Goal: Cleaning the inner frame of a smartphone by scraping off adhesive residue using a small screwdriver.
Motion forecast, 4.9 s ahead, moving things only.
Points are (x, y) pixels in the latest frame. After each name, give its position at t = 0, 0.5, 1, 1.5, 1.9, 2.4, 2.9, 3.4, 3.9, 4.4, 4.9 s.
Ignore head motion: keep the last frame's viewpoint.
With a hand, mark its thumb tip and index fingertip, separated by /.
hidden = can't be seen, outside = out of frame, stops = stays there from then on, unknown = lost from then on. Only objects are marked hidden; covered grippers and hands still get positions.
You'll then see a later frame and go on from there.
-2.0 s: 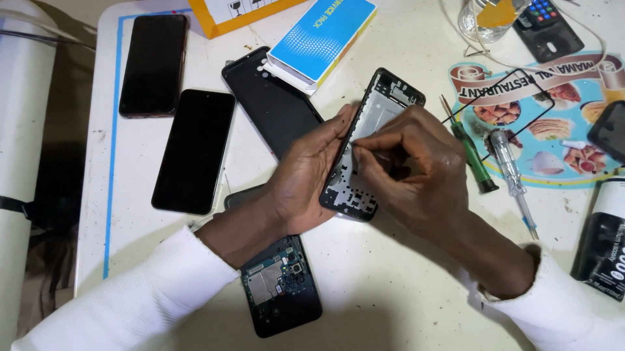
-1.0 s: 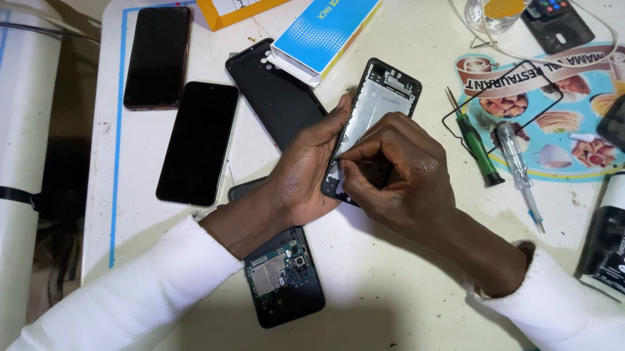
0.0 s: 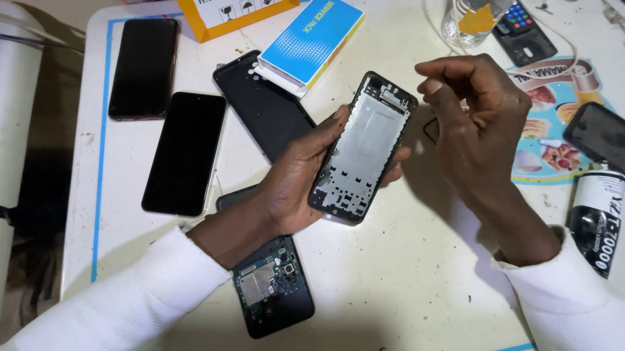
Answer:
smartphone inner frame with silver plate: (363, 147) (361, 144) (346, 123) (331, 109) stops
green-handled screwdriver: (454, 148) (454, 148) (469, 121) (464, 98) (445, 167) (437, 192) (434, 190) (440, 188) (446, 183) (442, 185) (437, 184)
small metal scalpel blade: (364, 136) (403, 100) (439, 68) (379, 79) stops
left hand: (343, 111)/(390, 113) (364, 130)/(382, 105) (357, 135)/(349, 83) (340, 121)/(336, 80) (340, 118)/(331, 73) (344, 119)/(336, 74) (343, 120)/(334, 75) (344, 121)/(329, 75) (342, 123)/(326, 73) (341, 120)/(325, 73) (343, 120)/(331, 79)
right hand: (437, 80)/(426, 69) (439, 95)/(416, 85) (471, 92)/(477, 107) (432, 120)/(424, 99) (392, 163)/(409, 158) (391, 178)/(407, 180) (387, 177)/(411, 180) (392, 171)/(418, 178) (403, 163)/(421, 171) (397, 161)/(415, 171) (395, 158)/(409, 162)

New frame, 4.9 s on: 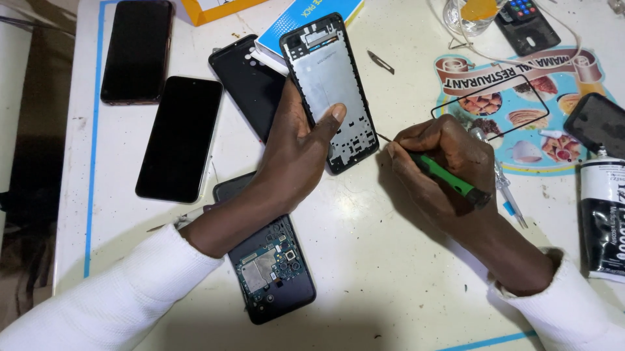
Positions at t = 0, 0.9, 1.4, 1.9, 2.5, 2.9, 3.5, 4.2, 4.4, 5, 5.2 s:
smartphone inner frame with silver plate: (329, 93) (338, 109) (343, 80) (358, 114) (346, 112) (348, 107) stops
green-handled screwdriver: (436, 170) (435, 178) (481, 137) (503, 115) (394, 191) (396, 188) (380, 213) (390, 200) (385, 208) (382, 202) (385, 200)
left hand: (341, 104)/(329, 62) (349, 109)/(339, 65) (347, 99)/(354, 81) (347, 116)/(347, 115) (335, 123)/(346, 82) (336, 121)/(350, 77) (335, 122)/(352, 81) (338, 119)/(344, 81) stops
right hand: (393, 144)/(407, 149) (389, 146)/(404, 148) (405, 128)/(426, 114) (463, 83)/(465, 70) (357, 176)/(365, 174) (360, 174)/(375, 173) (346, 191)/(357, 201) (357, 181)/(364, 184) (352, 195)/(358, 193) (349, 194)/(351, 190) (353, 192)/(345, 183)

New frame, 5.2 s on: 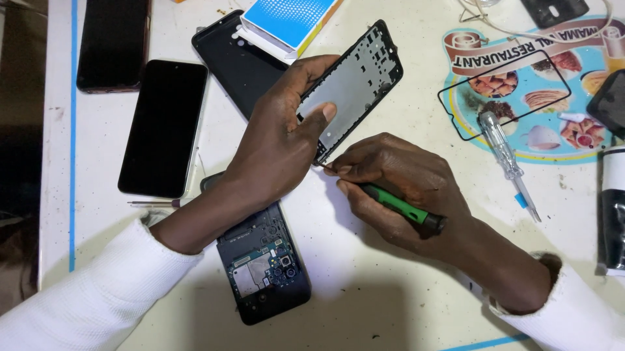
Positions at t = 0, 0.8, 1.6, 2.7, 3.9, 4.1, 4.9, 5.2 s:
green-handled screwdriver: (383, 196) (384, 201) (389, 200) (393, 199) (408, 176) (411, 168) (432, 140) (441, 119)
right hand: (347, 187)/(339, 177) (350, 185)/(359, 188) (353, 180)/(363, 185) (355, 176)/(374, 186) (376, 146)/(394, 159) (381, 141)/(392, 153) (402, 112)/(406, 124) (412, 94)/(420, 106)

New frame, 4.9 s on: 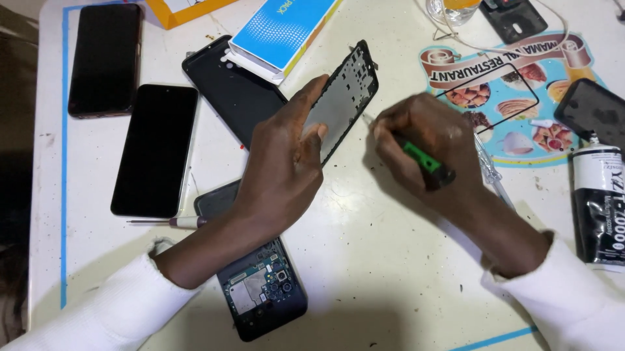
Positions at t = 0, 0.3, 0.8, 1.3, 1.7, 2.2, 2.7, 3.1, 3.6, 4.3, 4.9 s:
smartphone inner frame with silver plate: (337, 105) (336, 107) (336, 105) (336, 104) (337, 105) (337, 106) (335, 106) (340, 109) (341, 120) (352, 122) (322, 77)
green-handled screwdriver: (412, 151) (419, 131) (421, 130) (421, 130) (421, 127) (417, 126) (414, 121) (419, 119) (448, 104) (442, 112) (432, 124)
left hand: (316, 130)/(322, 77) (317, 129)/(322, 75) (317, 130)/(319, 75) (319, 131)/(321, 75) (321, 130)/(323, 75) (322, 130)/(322, 74) (315, 131)/(323, 75) (322, 134)/(331, 76) (329, 128)/(332, 90) (340, 135)/(345, 90) (336, 126)/(342, 90)
right hand: (383, 126)/(387, 137) (391, 109)/(399, 120) (390, 109)/(403, 119) (392, 111)/(400, 119) (391, 106)/(400, 116) (393, 106)/(400, 113) (392, 102)/(390, 99) (392, 98)/(398, 100) (409, 85)/(403, 79) (431, 86)/(429, 84) (370, 110)/(376, 112)

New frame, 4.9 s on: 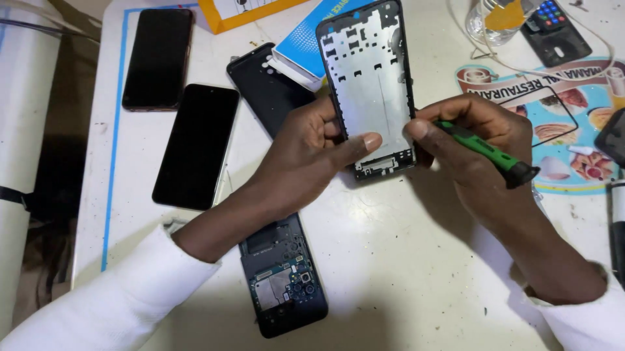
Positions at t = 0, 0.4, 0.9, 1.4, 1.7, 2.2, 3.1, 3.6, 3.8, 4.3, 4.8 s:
smartphone inner frame with silver plate: (367, 90) (341, 83) (353, 91) (358, 90) (359, 90) (356, 88) stops
green-handled screwdriver: (475, 144) (427, 193) (423, 199) (413, 209) (414, 209) (414, 206) (412, 208) (413, 208) (419, 203) (437, 190) (434, 194)
left hand: (379, 139)/(385, 104) (359, 122)/(343, 125) (368, 130)/(355, 122) (368, 132)/(327, 151) (372, 130)/(342, 146) (369, 128)/(340, 142) (371, 127)/(349, 142) (371, 130)/(362, 126) (370, 128)/(355, 133) (372, 128)/(359, 124) (371, 125)/(368, 104)
right hand: (411, 126)/(417, 127) (395, 185)/(405, 176) (393, 188)/(406, 189) (387, 196)/(392, 194) (386, 188)/(404, 199) (388, 194)/(394, 194) (384, 194)/(399, 200) (384, 194)/(400, 199) (392, 184)/(396, 191) (409, 171)/(431, 184) (404, 172)/(419, 182)

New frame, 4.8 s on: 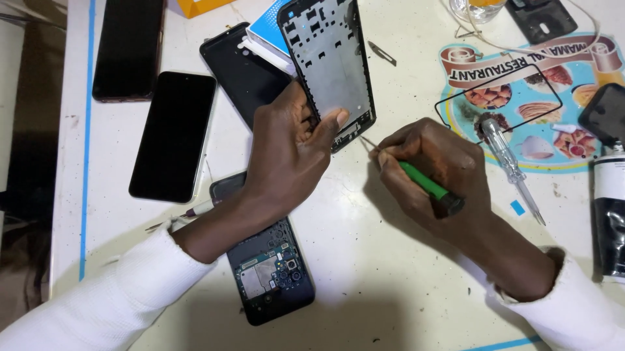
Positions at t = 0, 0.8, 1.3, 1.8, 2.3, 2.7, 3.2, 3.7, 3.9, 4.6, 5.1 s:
smartphone inner frame with silver plate: (327, 70) (328, 70) (328, 71) (327, 72) (323, 70) (324, 71) (325, 71) (325, 70) (323, 73) (323, 72) (320, 58)
green-handled screwdriver: (413, 175) (411, 177) (423, 164) (414, 174) (424, 157) (424, 158) (423, 163) (401, 185) (390, 191) (391, 184) (478, 150)
left hand: (346, 105)/(344, 84) (348, 106)/(329, 118) (350, 107)/(344, 94) (349, 107)/(344, 88) (342, 107)/(301, 127) (344, 108)/(327, 117) (347, 110)/(339, 94) (347, 108)/(316, 127) (344, 106)/(329, 113) (345, 107)/(333, 110) (341, 98)/(338, 74)
right hand: (382, 154)/(398, 164) (382, 157)/(400, 167) (397, 141)/(420, 157) (386, 153)/(409, 164) (398, 133)/(406, 140) (400, 135)/(409, 144) (394, 142)/(420, 154) (369, 164)/(391, 178) (364, 177)/(370, 182) (360, 171)/(375, 170) (438, 117)/(452, 119)

